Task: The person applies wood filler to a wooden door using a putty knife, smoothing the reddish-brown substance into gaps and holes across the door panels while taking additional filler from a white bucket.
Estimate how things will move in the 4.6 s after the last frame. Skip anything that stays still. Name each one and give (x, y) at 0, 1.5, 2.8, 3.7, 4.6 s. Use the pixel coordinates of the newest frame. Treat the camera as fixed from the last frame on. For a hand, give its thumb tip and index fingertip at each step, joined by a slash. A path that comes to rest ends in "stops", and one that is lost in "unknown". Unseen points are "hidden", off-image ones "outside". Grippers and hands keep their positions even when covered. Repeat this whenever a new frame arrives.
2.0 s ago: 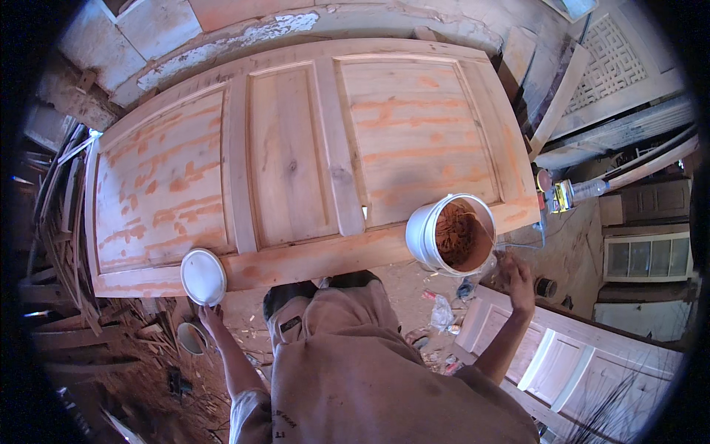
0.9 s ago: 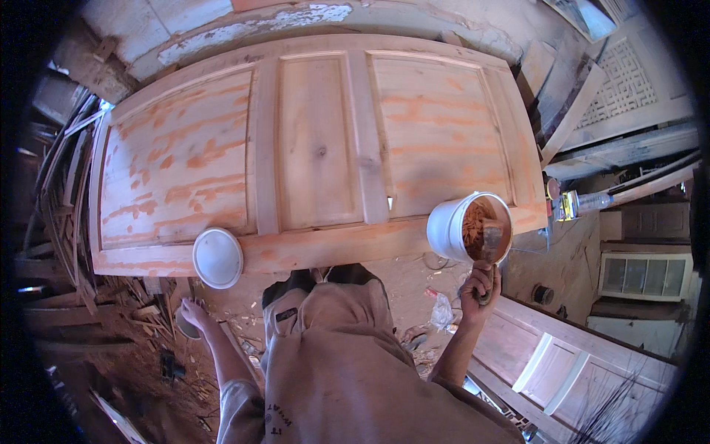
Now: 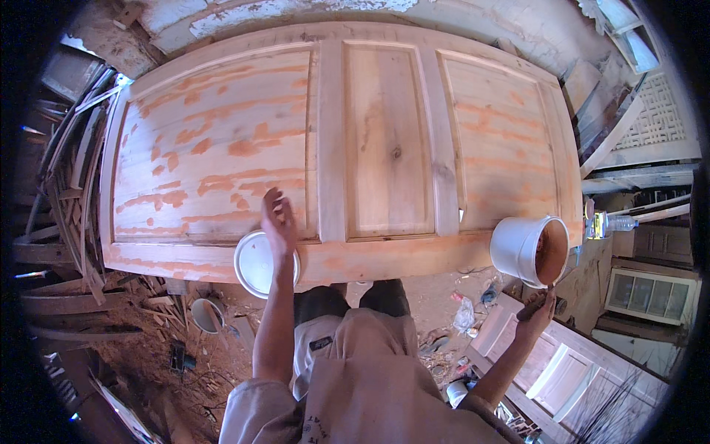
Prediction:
putty knife: (539, 297) (437, 192) (394, 161) (392, 155) (410, 161)
left hand: (286, 200)/(277, 191) (329, 123)/(309, 111) stops
right hand: (553, 292)/(547, 291) (441, 192)/(440, 185) (402, 174)/(395, 165) (398, 162)/(395, 148) (413, 170)/(413, 158)

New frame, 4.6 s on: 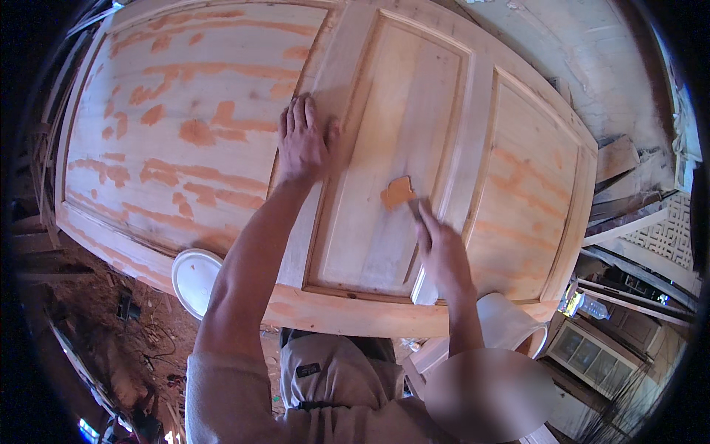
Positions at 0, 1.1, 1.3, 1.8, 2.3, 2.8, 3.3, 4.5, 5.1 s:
putty knife: (417, 211) (394, 243) (413, 199) (410, 225) (405, 235) (403, 224) (402, 197) (404, 195) (417, 169)
right hand: (417, 226)/(422, 206) (392, 251)/(397, 235) (413, 215)/(417, 193) (410, 240)/(410, 218) (403, 241)/(406, 224) (400, 243)/(406, 218) (398, 207)/(403, 205) (400, 211)/(410, 189) (419, 175)/(416, 166)

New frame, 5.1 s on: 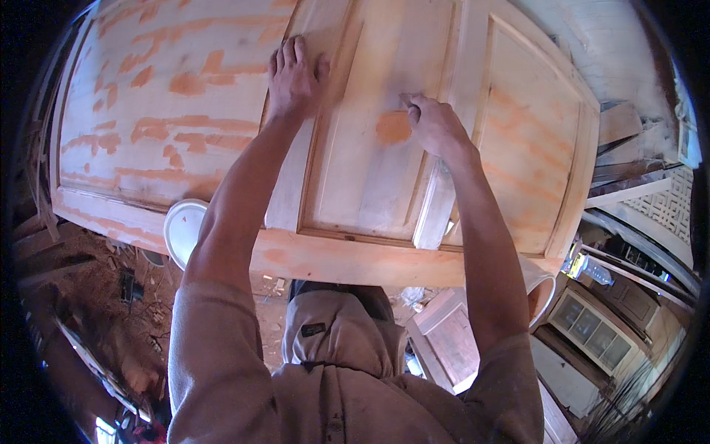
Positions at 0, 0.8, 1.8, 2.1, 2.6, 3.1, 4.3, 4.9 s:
putty knife: (409, 103) (399, 118) (398, 131) (389, 187) (403, 164) (389, 130) (381, 302) (410, 250)
left hand: (325, 57)/(298, 36) (320, 56)/(294, 37) (324, 58)/(297, 38) (318, 58)/(291, 40) (322, 60)/(296, 39) (325, 57)/(298, 37) (312, 58)/(288, 39) (310, 59)/(294, 39)
right hand: (411, 108)/(408, 101) (388, 108)/(389, 106) (392, 150)/(400, 123) (390, 194)/(396, 169) (404, 172)/(406, 166) (388, 134)/(388, 133) (383, 304)/(380, 307) (405, 268)/(412, 243)

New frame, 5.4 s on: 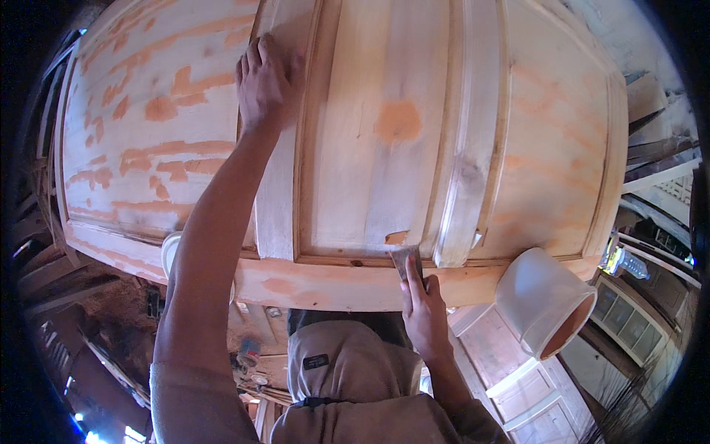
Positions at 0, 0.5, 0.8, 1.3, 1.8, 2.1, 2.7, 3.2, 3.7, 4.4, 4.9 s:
putty knife: (408, 266) (421, 259) (414, 251) (407, 240) (427, 319) (425, 297) (428, 309) (457, 311) (426, 305) (465, 332) (558, 333)
left hand: (297, 51)/(267, 36) (301, 52)/(268, 35) (303, 52)/(271, 35) (305, 52)/(271, 33) (301, 53)/(273, 34) (286, 53)/(262, 37) (281, 50)/(258, 34) (345, 254)/(345, 237) (413, 346)/(416, 327) (377, 336)/(384, 322) (314, 308)/(317, 295)
right hand: (403, 284)/(410, 253) (420, 279)/(419, 247) (408, 274)/(413, 244) (406, 268)/(405, 239) (425, 326)/(423, 322) (430, 302)/(419, 302) (423, 308)/(428, 303) (466, 312)/(457, 318) (433, 308)/(437, 308) (472, 342)/(474, 337) (548, 354)/(561, 333)

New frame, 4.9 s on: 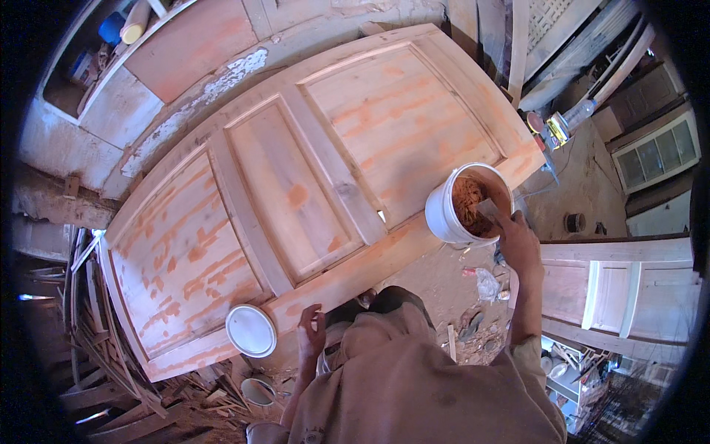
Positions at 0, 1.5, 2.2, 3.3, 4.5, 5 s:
putty knife: (493, 214) hidden (481, 190) (488, 188) (505, 187) (503, 195)
left hand: (323, 316)/(321, 308) (312, 348)/(312, 345) (357, 345)/(352, 340) (376, 354)/(377, 353) (379, 347)/(380, 345) (386, 343)/(384, 341)
right hand: (506, 234)/(496, 212) (471, 192)/(471, 188) (484, 191)/(486, 190) (498, 191)/(498, 193) (514, 195)/(515, 193) (508, 205)/(501, 185)

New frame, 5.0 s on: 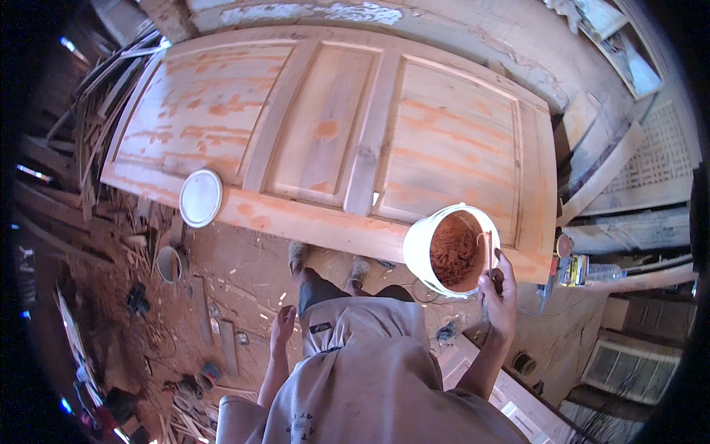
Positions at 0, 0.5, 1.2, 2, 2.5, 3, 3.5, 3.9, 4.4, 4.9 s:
putty knife: (488, 264) (482, 290) (481, 276) (479, 277) (491, 272) (502, 282) (376, 265) (355, 221) (317, 218) (302, 208)
left hand: (292, 309)/(292, 307) (293, 314)/(293, 313) (286, 309)/(287, 309) (287, 305)/(289, 305) (287, 304)/(289, 303) (290, 294)/(289, 293) (290, 303)/(288, 303) (260, 296)/(260, 297) (216, 250)/(219, 251) (222, 258)/(224, 260)
right hand: (485, 277)/(494, 255) (494, 288)/(474, 295) (480, 292)/(485, 288) (487, 288)/(484, 281) (486, 284)/(492, 264) (512, 291)/(483, 275) (378, 272)/(372, 271) (355, 237)/(363, 227) (318, 231)/(324, 221) (303, 222)/(306, 220)

